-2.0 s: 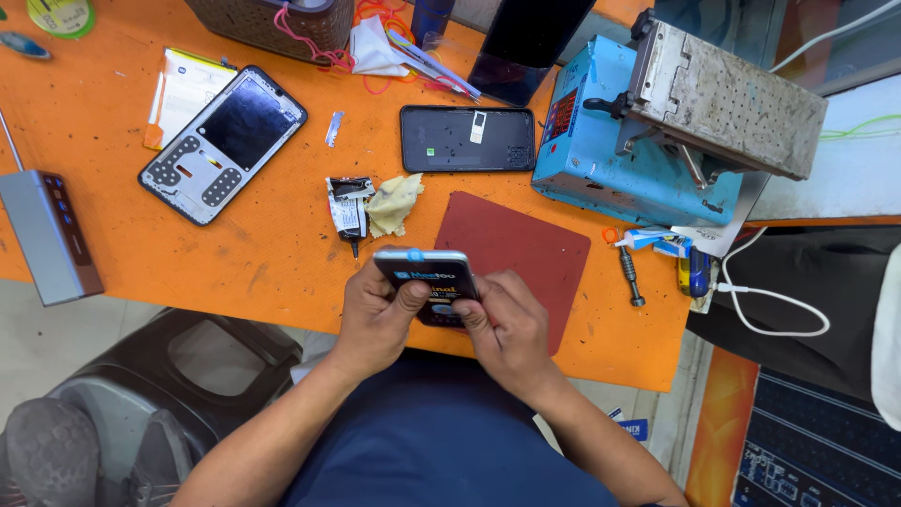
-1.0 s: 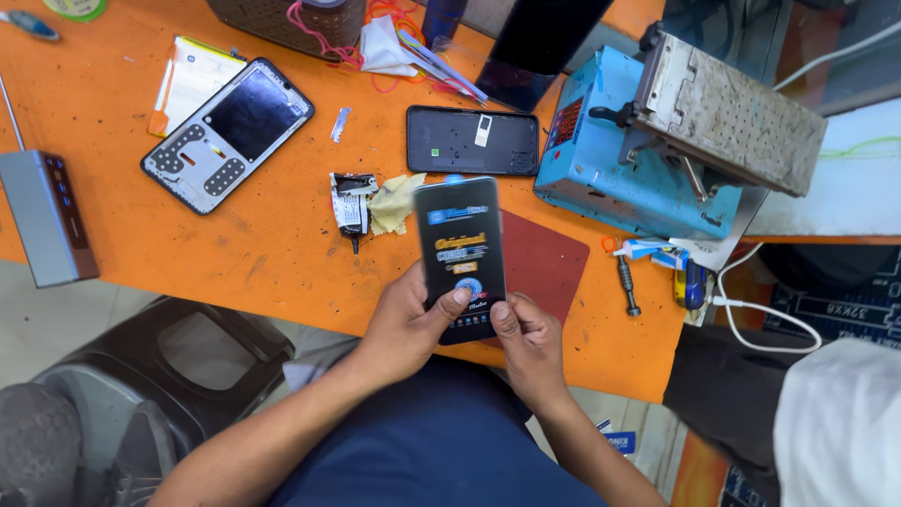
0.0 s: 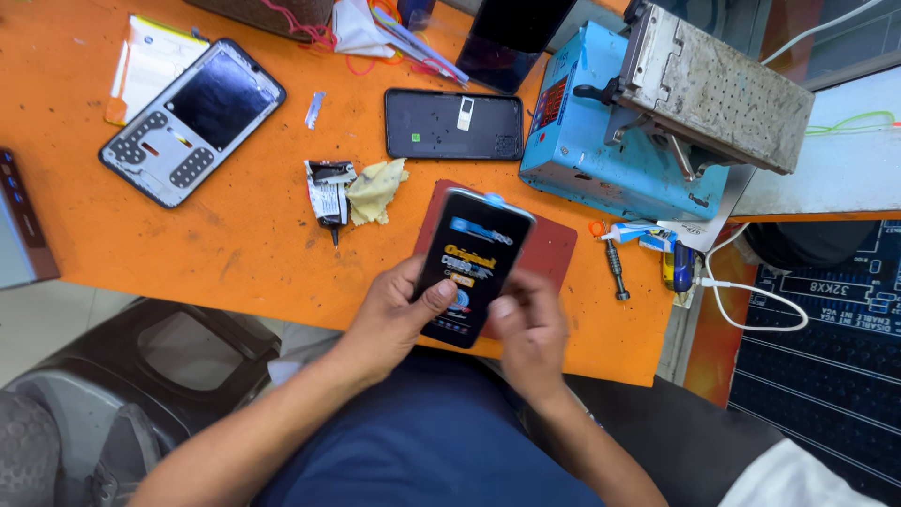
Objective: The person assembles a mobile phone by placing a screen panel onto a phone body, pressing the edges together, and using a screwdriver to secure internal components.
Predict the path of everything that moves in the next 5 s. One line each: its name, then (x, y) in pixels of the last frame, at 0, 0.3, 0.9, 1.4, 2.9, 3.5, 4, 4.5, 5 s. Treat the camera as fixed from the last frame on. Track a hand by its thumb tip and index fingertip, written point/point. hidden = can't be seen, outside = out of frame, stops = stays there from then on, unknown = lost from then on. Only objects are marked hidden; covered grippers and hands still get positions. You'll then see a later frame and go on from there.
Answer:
smartphone with new screen and exposed back: (472, 268) (440, 265) (466, 259) (467, 269) (467, 303) (479, 307) (475, 288) stops
black phone back cover: (455, 125) (455, 125) (455, 125) (455, 125) (455, 125) (455, 125) (455, 125) (450, 131) (448, 198)
small grey precision screwdriver: (615, 268) (615, 268) (615, 268) (615, 268) (615, 268) (615, 268) (609, 270) (599, 303) (604, 300)
pale yellow cleaning cloth: (376, 190) (376, 190) (376, 190) (376, 190) (187, 123) (91, 82) stops
crumpled black and white glue tube: (329, 194) (329, 194) (329, 194) (329, 194) (141, 143) outside outside outside hidden
left hand: (457, 286)/(467, 280) (374, 240)/(448, 247) (375, 255)/(412, 252) (343, 280)/(350, 265) (183, 147)/(131, 101) (416, 198)/(417, 183) (444, 263)/(445, 246) (416, 176)/(421, 94) (406, 235)/(411, 168)
right hand: (498, 299)/(502, 271) (471, 311)/(458, 295) (480, 295)/(483, 279) (493, 306)/(482, 286) (488, 330)/(492, 316) (552, 358)/(536, 349) (620, 295)/(633, 285) (614, 313)/(623, 303) (600, 303)/(641, 279)

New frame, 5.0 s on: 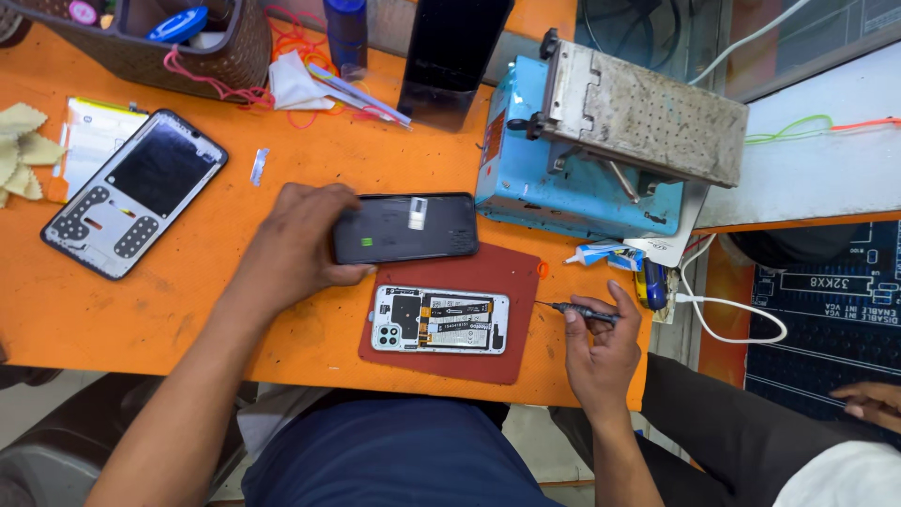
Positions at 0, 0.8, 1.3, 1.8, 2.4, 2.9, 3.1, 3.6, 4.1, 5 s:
smartphone with new screen and exposed back: (439, 321) (439, 321) (430, 329) stops
black phone back cover: (404, 228) (436, 244) stops
small grey precision screwdriver: (581, 311) (551, 307) (505, 268) (462, 300) (510, 267) (505, 286) (490, 304) stops
left hand: (359, 271)/(353, 205) (393, 288)/(381, 220) (378, 329)/(362, 298) (371, 330)/(360, 297) (371, 329)/(360, 299) (370, 329)/(357, 299) (371, 330)/(359, 299) (370, 329)/(358, 298) (369, 329)/(357, 298) (398, 350)/(401, 310)
right hand: (570, 316)/(607, 286) (531, 310)/(579, 280) (482, 267)/(527, 236) (441, 304)/(472, 276) (488, 265)/(525, 245) (482, 286)/(521, 263) (469, 309)/(503, 283) (463, 308)/(493, 283) stops

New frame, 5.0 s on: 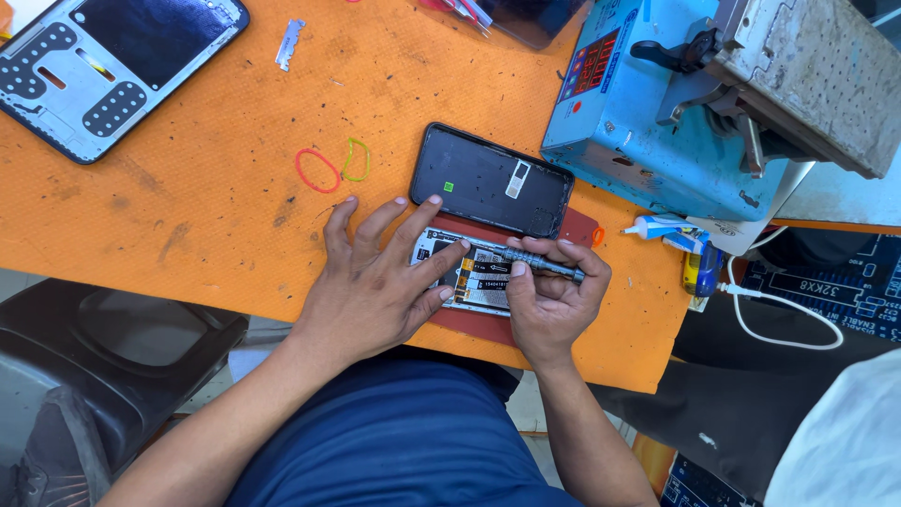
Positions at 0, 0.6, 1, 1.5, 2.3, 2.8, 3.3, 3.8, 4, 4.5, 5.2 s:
smartphone with new screen and exposed back: (474, 275) (476, 273) (475, 275) (473, 283) (476, 288) (482, 297) (482, 289) (480, 281) (493, 283) (497, 282) (505, 276)
small grey precision screwdriver: (535, 261) (534, 263) (505, 247) (508, 247) (506, 242) (521, 243) (534, 266) (518, 277) (478, 309) (476, 304) (619, 307)
left hand: (449, 296)/(460, 251) (449, 293)/(456, 248) (456, 316)/(454, 249) (441, 321)/(441, 256) (454, 315)/(452, 260) (446, 305)/(446, 256) (432, 284)/(429, 270) (430, 288)/(423, 281) (422, 282)/(417, 272) (417, 276)/(414, 268) (391, 274)/(397, 273)
right hand: (521, 264)/(563, 246) (518, 264)/(560, 247) (486, 261)/(515, 238) (494, 257)/(529, 231) (501, 247)/(523, 225) (501, 246)/(541, 226) (521, 264)/(556, 241) (492, 281)/(540, 259) (458, 315)/(509, 317) (455, 309)/(504, 307) (585, 299)/(644, 294)

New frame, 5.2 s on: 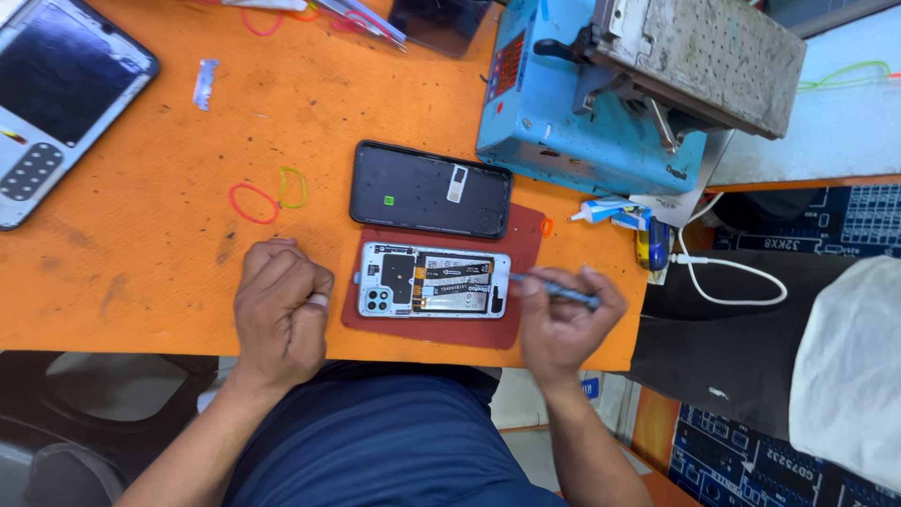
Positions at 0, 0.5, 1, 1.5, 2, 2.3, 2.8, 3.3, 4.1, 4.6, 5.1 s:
small grey precision screwdriver: (558, 290) (563, 279) (545, 261) (542, 258) (548, 256) (550, 255) (552, 242) (507, 202) (481, 287) (476, 301) (476, 305)
left hand: (317, 297)/(324, 294) (327, 265)/(316, 281) (363, 282)/(351, 250) (399, 320)/(379, 248) (401, 323)/(381, 250) (397, 321)/(379, 249) (398, 325)/(377, 247) (388, 304)/(365, 243) (367, 293)/(361, 255) stops
right hand: (525, 288)/(578, 274) (540, 273)/(586, 263) (511, 271)/(537, 257) (528, 266)/(562, 249) (512, 263)/(559, 245) (517, 262)/(568, 242) (514, 245)/(561, 218) (477, 201)/(523, 178) (461, 296)/(506, 264) (455, 311)/(499, 280) (455, 314)/(496, 288)

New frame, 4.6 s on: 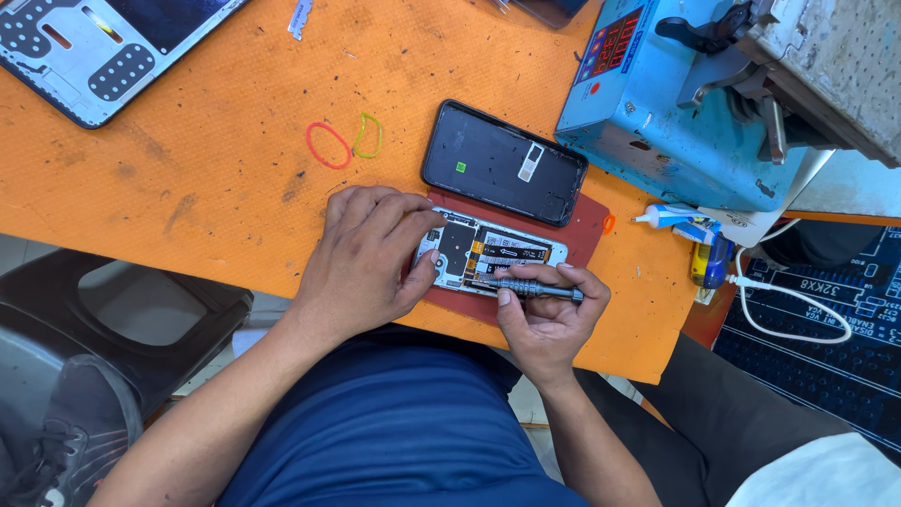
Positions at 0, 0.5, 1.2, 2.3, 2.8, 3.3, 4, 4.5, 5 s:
smartphone with new screen and exposed back: (490, 256) (489, 256) (488, 256) (488, 261) (486, 262) (479, 259) (477, 258) (476, 261) (471, 270)
small grey precision screwdriver: (531, 287) (529, 291) (499, 284) (482, 294) (570, 198) (530, 217) (519, 204) (447, 223) (453, 226)
left hand: (430, 260)/(436, 219) (428, 261)/(434, 221) (414, 249)/(427, 217) (406, 245)/(423, 213) (407, 243)/(424, 214) (413, 238)/(419, 212) (419, 242)/(418, 213) (443, 296)/(419, 209) (435, 298)/(416, 215)
right hand: (505, 293)/(560, 270) (504, 296)/(556, 278) (478, 298)/(516, 262) (481, 314)/(494, 298) (547, 192)/(600, 174) (506, 208)/(555, 187) (493, 192)/(538, 180) (438, 238)/(456, 216) (432, 245)/(460, 202)

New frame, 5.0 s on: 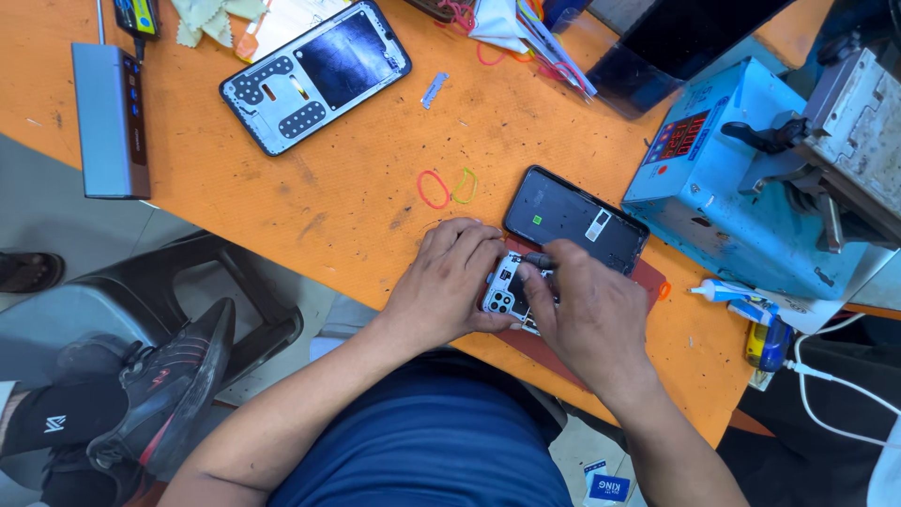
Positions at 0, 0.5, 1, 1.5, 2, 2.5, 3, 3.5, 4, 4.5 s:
small grey precision screwdriver: (538, 261) (548, 256) (536, 257) (537, 258) (647, 235) (638, 261) (562, 301) stops
left hand: (505, 325)/(502, 249) (507, 327)/(503, 248) (510, 321)/(506, 244) (509, 321)/(504, 246) (505, 278)/(501, 248) (493, 263)/(502, 247) (502, 265)/(507, 244) (499, 268)/(506, 246) (496, 279)/(506, 246) (487, 305)/(499, 253)
right hand: (516, 275)/(547, 241) (523, 265)/(555, 242) (516, 266)/(536, 240) (518, 268)/(550, 244) (623, 225)/(688, 208) (610, 256)/(676, 238) (534, 305)/(587, 271) stops

